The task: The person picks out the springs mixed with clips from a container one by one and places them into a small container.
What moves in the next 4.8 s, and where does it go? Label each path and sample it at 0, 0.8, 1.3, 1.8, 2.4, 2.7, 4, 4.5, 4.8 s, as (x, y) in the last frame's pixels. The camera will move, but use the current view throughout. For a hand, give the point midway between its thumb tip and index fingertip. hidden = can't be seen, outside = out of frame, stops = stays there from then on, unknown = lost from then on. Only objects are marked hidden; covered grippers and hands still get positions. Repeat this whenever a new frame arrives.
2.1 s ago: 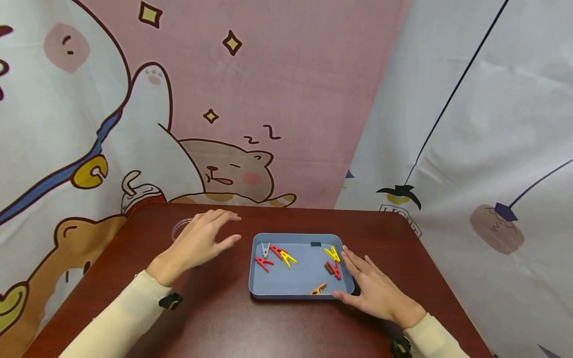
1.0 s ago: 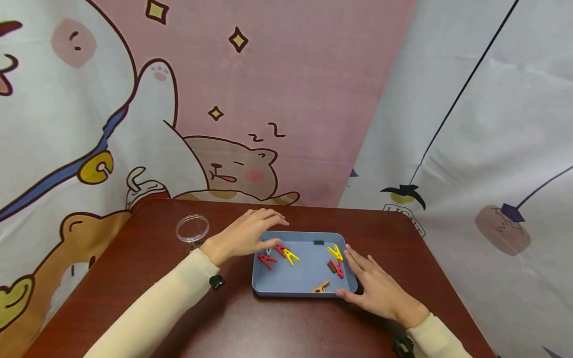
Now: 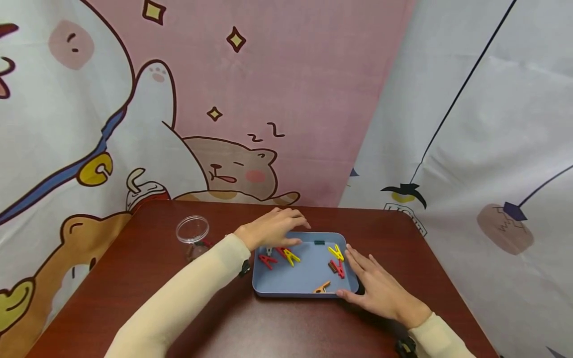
dark green spring: (320, 243) (320, 243) (320, 243) (320, 243) (319, 242) (318, 243) (314, 248) (311, 249) (305, 250)
left hand: (312, 237) (325, 243) (328, 246) (329, 245) (327, 246) (326, 247) (322, 251) (318, 252) (313, 253)

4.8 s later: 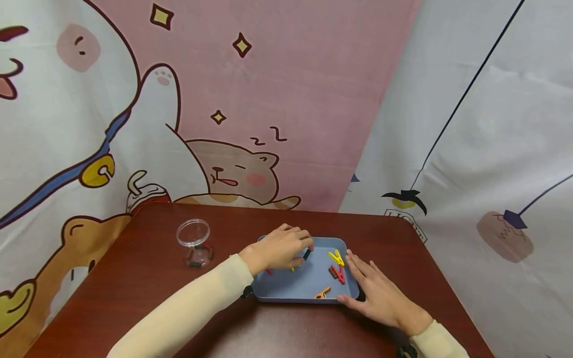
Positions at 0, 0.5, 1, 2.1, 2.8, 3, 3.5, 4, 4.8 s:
dark green spring: (306, 255) (296, 253) (284, 250) (240, 235) (213, 225) (207, 226) (201, 227) (199, 227) hidden
left hand: (314, 257) (303, 257) (292, 254) (248, 236) (219, 226) (213, 228) (207, 229) stops

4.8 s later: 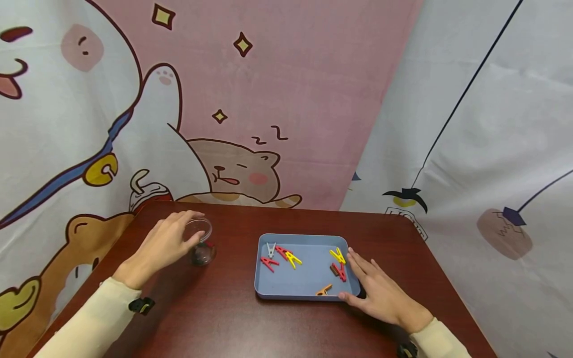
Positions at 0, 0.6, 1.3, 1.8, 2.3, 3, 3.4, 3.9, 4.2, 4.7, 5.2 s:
left hand: (208, 226) (213, 225) (234, 227) (256, 232) (272, 237) (297, 244) (310, 247) (327, 253) (333, 260) (340, 268) (341, 275)

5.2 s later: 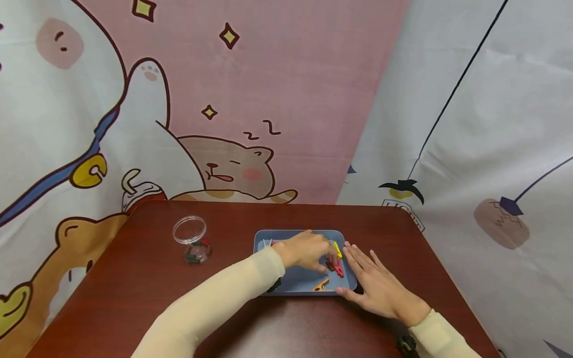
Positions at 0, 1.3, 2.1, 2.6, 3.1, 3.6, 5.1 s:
brown spring: (330, 266) (323, 261) (312, 251) (302, 247) (282, 241) (268, 238) hidden
left hand: (338, 270) (332, 270) (321, 256) (310, 253) (290, 247) (276, 243) (231, 225)

